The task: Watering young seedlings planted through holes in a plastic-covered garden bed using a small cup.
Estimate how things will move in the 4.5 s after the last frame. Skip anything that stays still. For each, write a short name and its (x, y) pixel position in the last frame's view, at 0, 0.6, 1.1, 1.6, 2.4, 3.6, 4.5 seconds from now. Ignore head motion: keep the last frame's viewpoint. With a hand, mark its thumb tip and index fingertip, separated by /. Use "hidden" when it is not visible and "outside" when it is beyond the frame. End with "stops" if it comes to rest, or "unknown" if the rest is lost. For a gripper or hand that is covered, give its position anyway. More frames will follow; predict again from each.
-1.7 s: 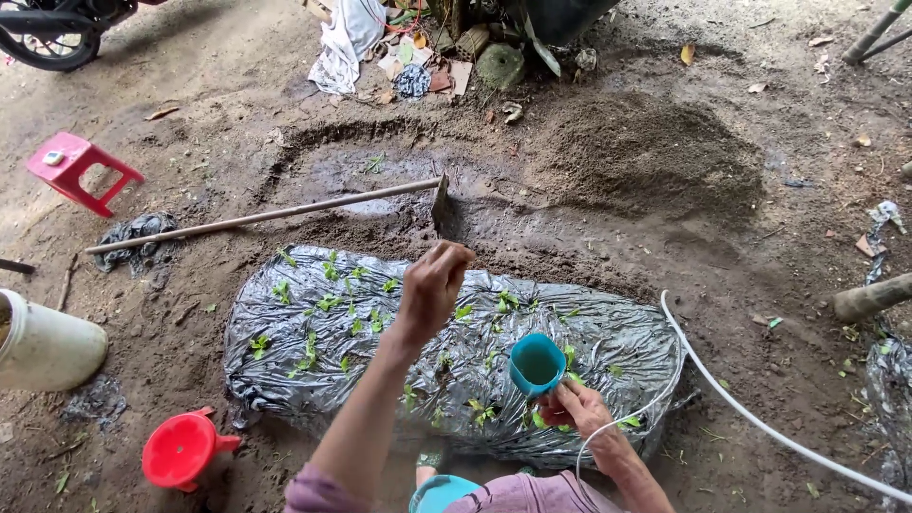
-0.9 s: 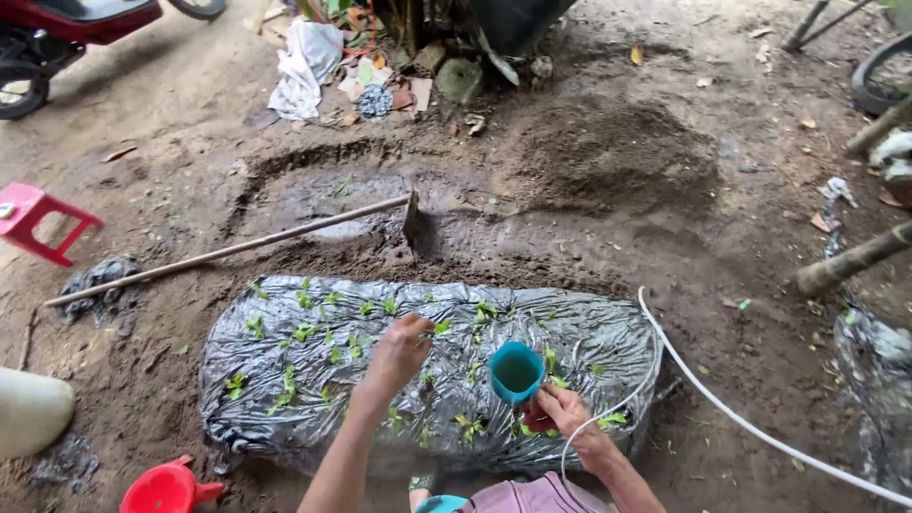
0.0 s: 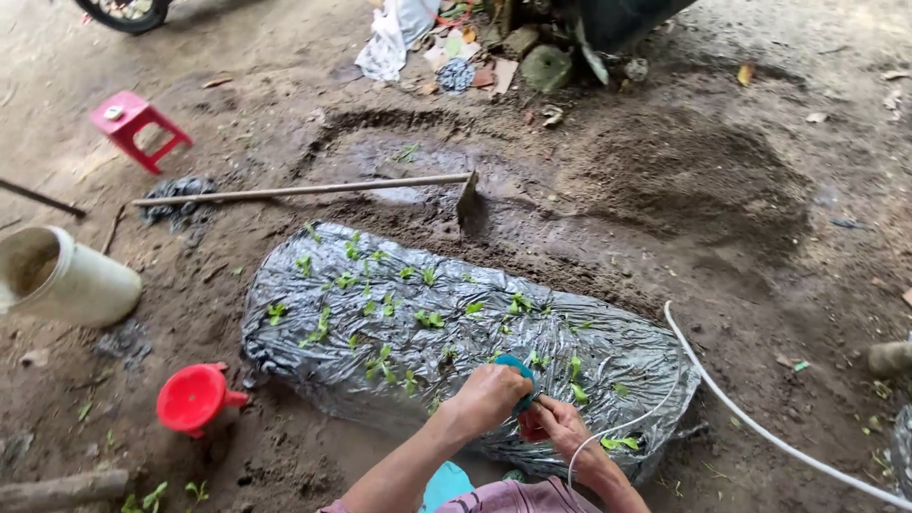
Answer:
small teal plastic cup: (517, 379) (490, 349) (463, 339) (450, 333) (543, 411) (491, 429) outside
left hand: (517, 399)/(516, 400) (380, 266)/(382, 269) (380, 395)/(388, 381) outside outside outside outside
right hand: (531, 403)/(522, 418) (511, 366)/(498, 381) (483, 357)/(478, 373) (476, 344)/(481, 364) (575, 418)/(585, 437) (523, 422)/(532, 437) (633, 512)/outside

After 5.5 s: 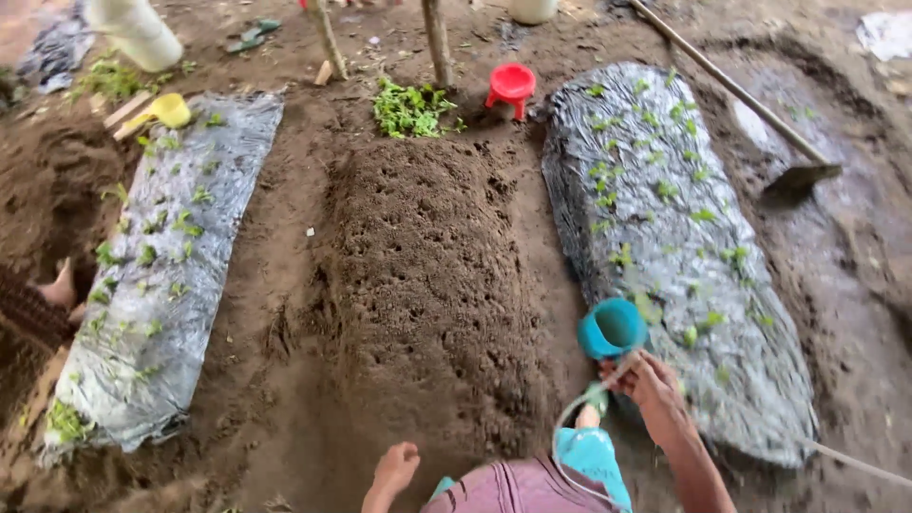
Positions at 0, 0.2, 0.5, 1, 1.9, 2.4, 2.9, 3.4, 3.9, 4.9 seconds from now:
small teal plastic cup: (611, 329) (561, 372) (522, 408) (524, 428) (487, 491) (443, 502) outside outside outside outside
left hand: (417, 455)/(419, 449) (409, 410)/(415, 396) (491, 415)/(511, 412) (501, 440)/(510, 448) (355, 297)/(360, 300) (399, 467)/(417, 466) outside (417, 385)/(428, 386) (388, 423)/(408, 403) outside
right hand: (633, 357)/(616, 367) (582, 399)/(560, 405) (535, 435)/(522, 445) (533, 457)/(522, 473) outside outside outside outside outside outside

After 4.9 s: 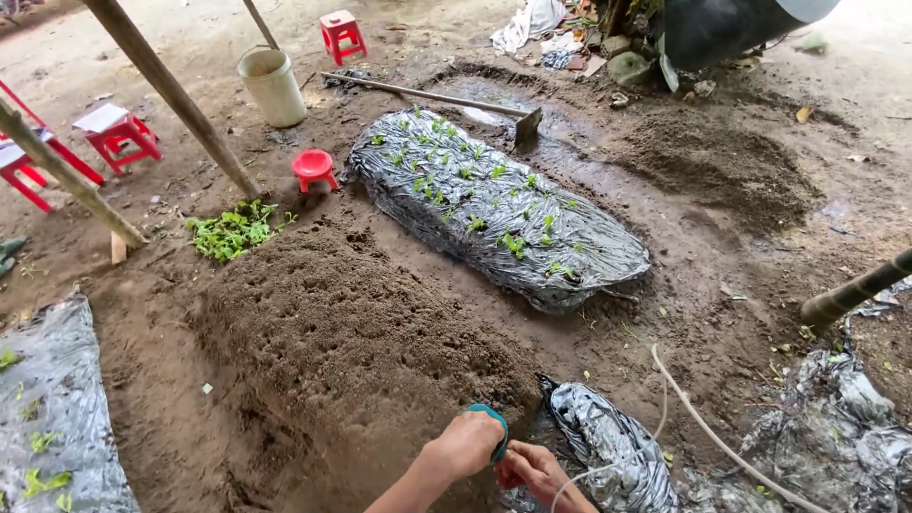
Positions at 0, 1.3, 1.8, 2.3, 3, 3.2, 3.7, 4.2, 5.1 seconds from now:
small teal plastic cup: (492, 427) (405, 460) (394, 455) (420, 442) (411, 446) (405, 444) (406, 461) (443, 460) (413, 456)
left hand: (486, 451)/(484, 457) (372, 448)/(381, 452) (364, 469)/(362, 478) (334, 330)/(346, 329) (370, 440)/(383, 442) (382, 456)/(376, 461) (357, 450)/(388, 444) (396, 302)/(404, 291) (404, 492)/(397, 490)
right hand: (505, 450)/(499, 468) (410, 481)/(401, 494) (398, 478)/(391, 493) (436, 465)/(427, 484) (417, 466)/(409, 484) (409, 470)/(396, 484) (411, 483)/(401, 496) (451, 495)/(438, 509) (414, 491)/(400, 507)

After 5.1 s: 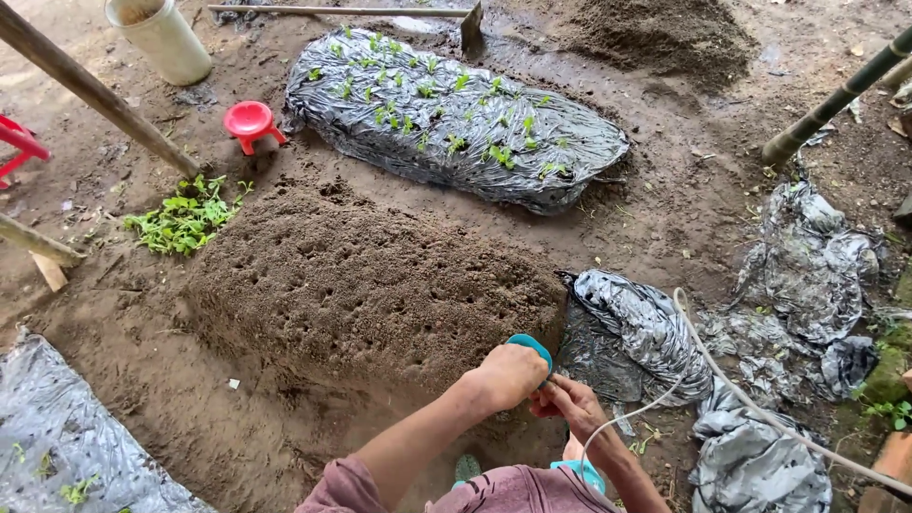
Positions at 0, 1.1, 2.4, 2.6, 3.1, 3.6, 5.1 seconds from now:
small teal plastic cup: (532, 356) (535, 355) (473, 372) (466, 375) (453, 376) (361, 359) (333, 359)
left hand: (529, 390)/(525, 391) (398, 278)/(410, 263) (495, 392)/(452, 352) (490, 392)/(444, 355) (478, 395)/(443, 353) (377, 378)/(348, 340) (358, 375)/(322, 333)
right hand: (546, 384)/(536, 402) (556, 378)/(551, 396) (501, 395)/(495, 407) (521, 364)/(515, 353) (479, 382)/(471, 386) (363, 315)/(351, 312) (350, 352)/(355, 360)

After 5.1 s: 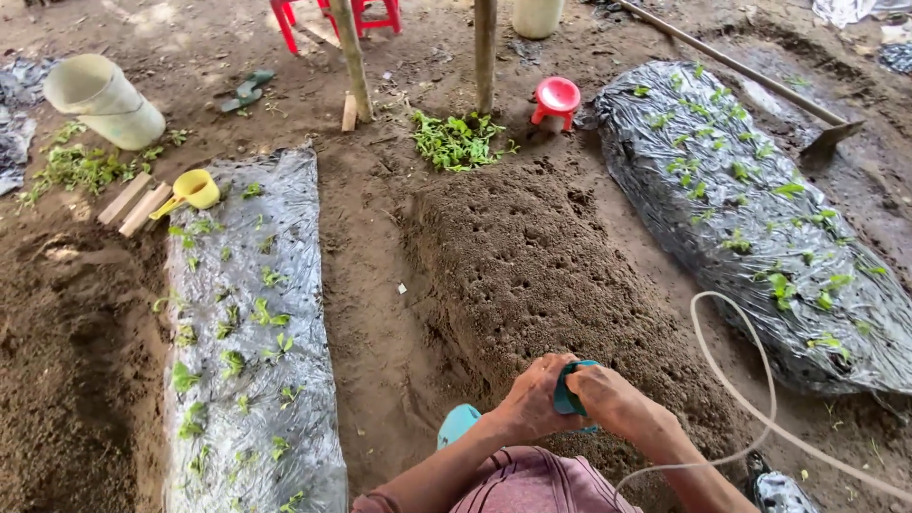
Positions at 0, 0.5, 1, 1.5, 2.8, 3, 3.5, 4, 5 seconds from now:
small teal plastic cup: (573, 388) (545, 344) (459, 278) (438, 260) (387, 223) (384, 209) (398, 183) (408, 139) (401, 86)
left hand: (590, 425)/(575, 355) (552, 371)/(540, 320) (462, 295)/(459, 259) (442, 274)/(441, 242) (392, 237)/(382, 208) (389, 222)/(376, 194) (404, 194)/(397, 166) (410, 154)/(417, 132) (394, 92)/(412, 79)
right hand: (578, 387)/(577, 397) (563, 314)/(557, 304) (624, 199)/(627, 194) (443, 243)/(442, 243) (522, 147)/(519, 151) (543, 91)/(542, 94) (407, 163)/(406, 168) (416, 176)/(413, 173) (487, 59)/(505, 48)

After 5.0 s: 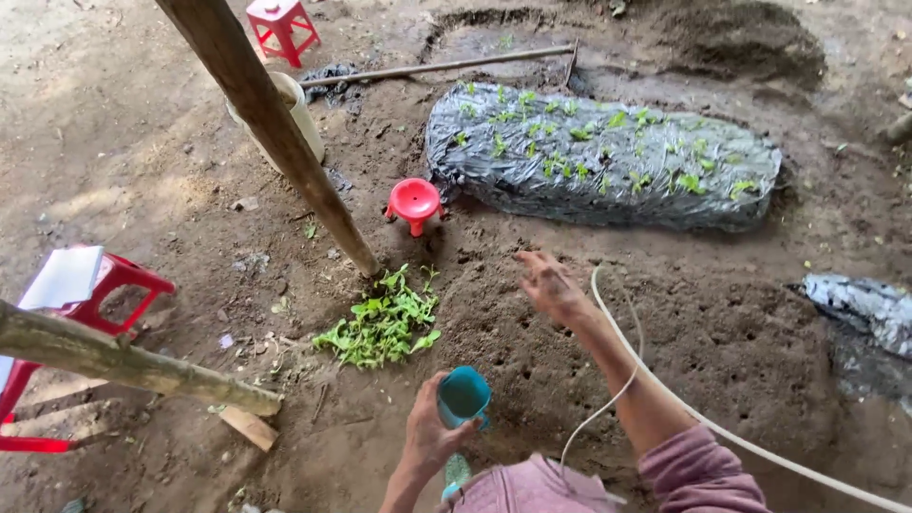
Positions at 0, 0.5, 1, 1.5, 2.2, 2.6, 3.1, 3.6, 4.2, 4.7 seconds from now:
small teal plastic cup: (463, 398) (499, 398) (499, 398) (484, 392) (488, 388) (480, 389) (478, 388) (513, 381) (554, 392) (565, 408)
left hand: (482, 416)/(448, 373) (515, 426)/(494, 377) (518, 418)/(484, 372) (503, 409)/(470, 371) (497, 417)/(479, 374) (499, 408)/(465, 368) (497, 408)/(463, 366) (526, 411)/(504, 363) (572, 418)/(538, 365) (584, 435)/(549, 382)
right hand: (519, 282)/(515, 255) (512, 420)/(507, 423) (538, 286)/(533, 285) (523, 278)/(517, 277) (486, 411)/(494, 418) (507, 324)/(509, 332) (516, 333)/(512, 323) (515, 405)/(519, 412) (623, 300)/(617, 301) (635, 318)/(631, 303)

